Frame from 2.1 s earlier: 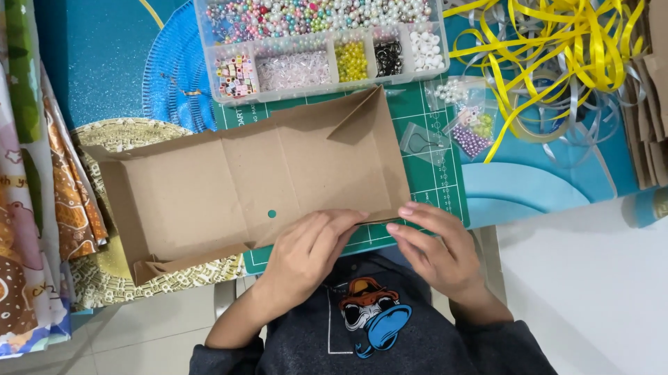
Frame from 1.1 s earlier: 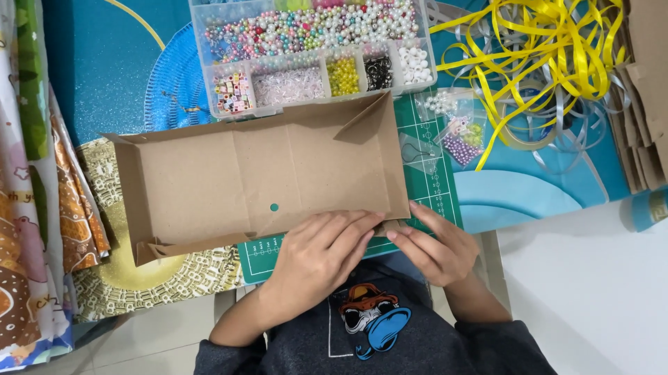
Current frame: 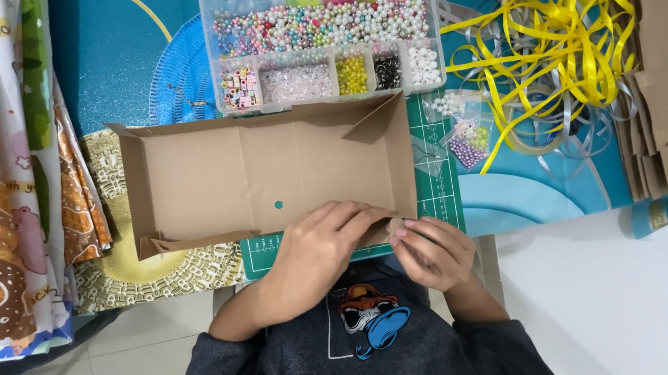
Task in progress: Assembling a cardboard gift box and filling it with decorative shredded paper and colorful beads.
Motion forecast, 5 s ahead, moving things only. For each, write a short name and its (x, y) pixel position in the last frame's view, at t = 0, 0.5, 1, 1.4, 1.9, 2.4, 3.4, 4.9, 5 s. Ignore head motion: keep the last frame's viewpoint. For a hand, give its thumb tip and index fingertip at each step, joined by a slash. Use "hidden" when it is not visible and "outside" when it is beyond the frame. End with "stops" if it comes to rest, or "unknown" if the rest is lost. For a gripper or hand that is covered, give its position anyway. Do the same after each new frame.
brown cardboard gift box: (269, 177) (269, 177) (268, 179) (268, 178) (274, 175) (275, 176) (312, 169) (329, 168) (330, 166)
left hand: (373, 229)/(385, 214) (376, 226)/(384, 211) (370, 220)/(371, 218) (358, 238)/(349, 211) (274, 242)/(250, 225) (284, 227)/(279, 229) (326, 222)/(324, 218) (343, 232)/(348, 219) (346, 233)/(352, 218)
right hand: (397, 224)/(391, 239) (392, 227)/(391, 239) (391, 225)/(403, 209) (391, 226)/(396, 218) (360, 225)/(352, 221) (341, 230)/(343, 233) (359, 235)/(361, 244) (354, 238)/(361, 237) (351, 240)/(365, 234)

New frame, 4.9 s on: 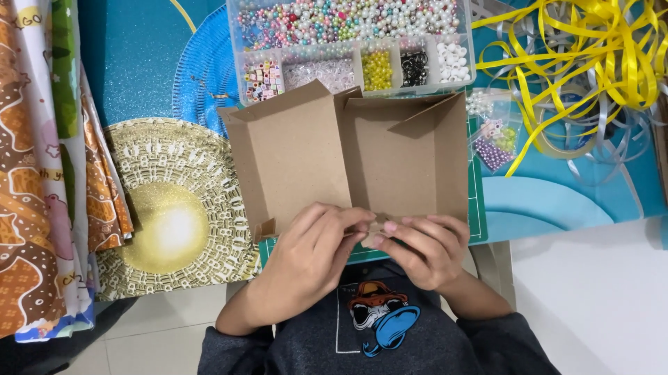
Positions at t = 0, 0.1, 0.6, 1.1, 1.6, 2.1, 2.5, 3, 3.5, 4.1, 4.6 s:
brown cardboard gift box: (350, 165) (351, 162) (379, 156) (415, 147) (421, 145) (417, 146) (416, 147) (417, 146) (417, 148) (387, 150) (391, 157)
left hand: (362, 231)/(368, 218) (366, 232)/(372, 217) (309, 230)/(300, 224) (328, 244)/(312, 227) (334, 252)/(345, 227) (333, 253)/(341, 226) (322, 249)/(339, 223) (325, 248)/(336, 232) (333, 248)/(337, 238) (324, 234)/(326, 230) (320, 197)/(285, 183)
right hand: (371, 237)/(379, 236) (368, 239)/(384, 234) (396, 212)/(402, 215) (420, 218)/(452, 204) (353, 242)/(353, 233) (354, 258)/(351, 255) (346, 258)/(338, 252) (342, 253)/(338, 253) (352, 247)/(354, 240) (495, 181)/(475, 184) (391, 227)/(384, 224)

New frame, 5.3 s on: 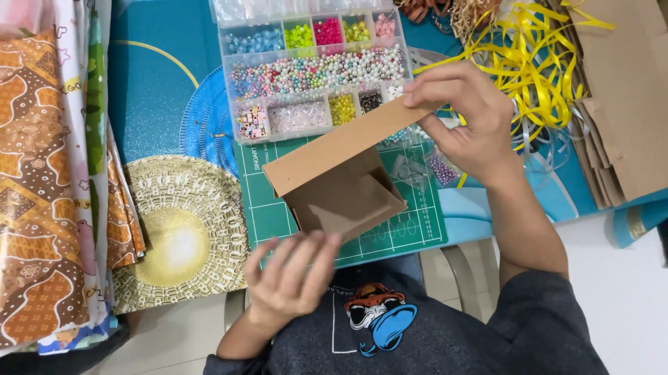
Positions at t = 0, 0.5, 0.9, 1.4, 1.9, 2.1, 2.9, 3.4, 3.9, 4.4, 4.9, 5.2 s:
brown cardboard gift box: (344, 172) (377, 165) (368, 170) (369, 167) (370, 162) (370, 164) (363, 163) stops
left hand: (331, 235)/(326, 231) (277, 228)/(288, 225) (268, 209)/(284, 195) (359, 229)/(361, 223) (346, 240)/(348, 243) (347, 241)/(355, 240) (373, 234)/(369, 226) (371, 237)/(362, 223) (367, 226)/(365, 219) (359, 227)/(357, 225) stops
right hand: (410, 98)/(410, 99) (483, 143)/(496, 146) (477, 171)/(493, 170) (388, 221)/(394, 210) (402, 201)/(411, 199) (399, 205)/(408, 201) (379, 229)/(381, 229) (380, 226)/(376, 238) (377, 228)/(376, 240) (380, 232)/(373, 242) (381, 229)/(376, 243) (378, 231)/(378, 223)

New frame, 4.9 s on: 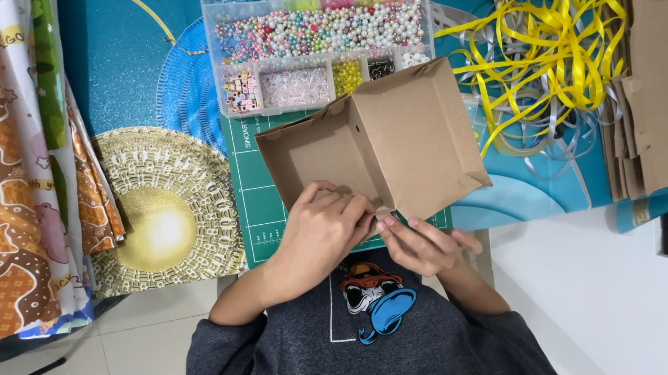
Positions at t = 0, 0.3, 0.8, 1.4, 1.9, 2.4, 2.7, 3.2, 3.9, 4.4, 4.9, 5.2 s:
brown cardboard gift box: (373, 144) (373, 145) (372, 143) (369, 143) (367, 144) (367, 144) (365, 145) (366, 142) (365, 140) (368, 143) (365, 144) (357, 148)
left hand: (367, 214)/(365, 214) (367, 212)/(365, 211) (367, 215)/(361, 215) (357, 258)/(339, 197) (314, 250)/(316, 235) (311, 253)/(318, 230) (310, 252)/(315, 232) (312, 253)/(315, 229) (325, 260)/(321, 229) (323, 243)/(325, 225) (314, 247)/(307, 241) (298, 241)/(285, 246)
right hand: (388, 215)/(382, 230) (385, 218)/(386, 211) (386, 219)/(393, 209) (379, 212)/(387, 206) (348, 232)/(341, 228) (333, 247)/(322, 241) (341, 273)/(334, 260) (326, 255)/(325, 249) (331, 252)/(326, 243) (326, 231)/(333, 219) (339, 231)/(333, 226) (329, 238)/(318, 226)

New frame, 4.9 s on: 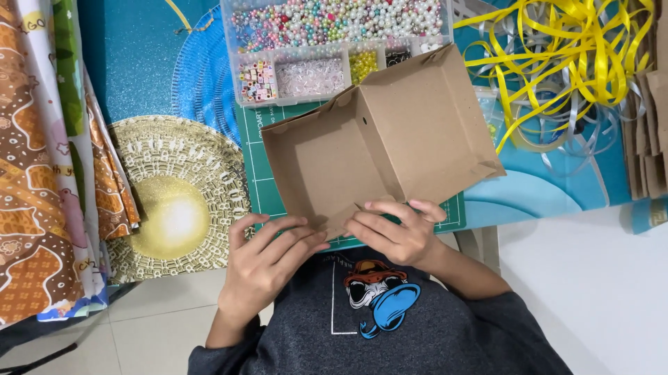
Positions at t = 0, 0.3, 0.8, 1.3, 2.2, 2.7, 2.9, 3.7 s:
brown cardboard gift box: (381, 139) (373, 143) (352, 154) (353, 156) (343, 154) (343, 154) (339, 152) (341, 161)
left hand: (328, 241)/(321, 236) (312, 236)/(299, 240) (421, 234)/(419, 217) (436, 228)/(435, 223) (422, 200)/(434, 198) stops
right hand: (353, 226)/(346, 221) (343, 233)/(332, 220) (461, 197)/(450, 198) (456, 197)/(454, 197) (440, 207)/(441, 197) (451, 209)/(444, 202) (441, 208)/(442, 199) (449, 196)/(450, 199)

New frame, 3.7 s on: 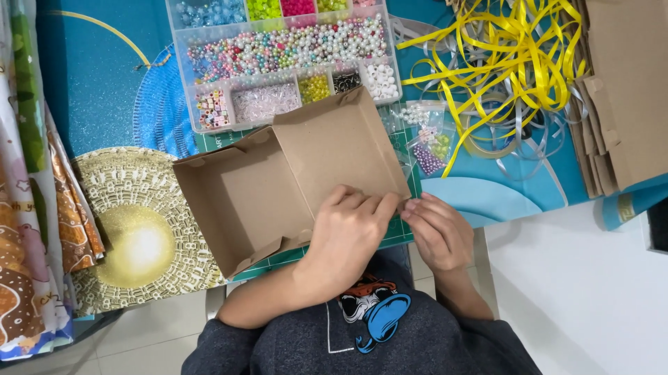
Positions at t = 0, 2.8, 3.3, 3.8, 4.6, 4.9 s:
brown cardboard gift box: (292, 179) (298, 135) stops
left hand: (376, 208)/(389, 206) (273, 246)/(282, 227) (276, 220)/(271, 206) (257, 204)/(255, 191) (315, 256)/(307, 199) (333, 238)/(322, 202)

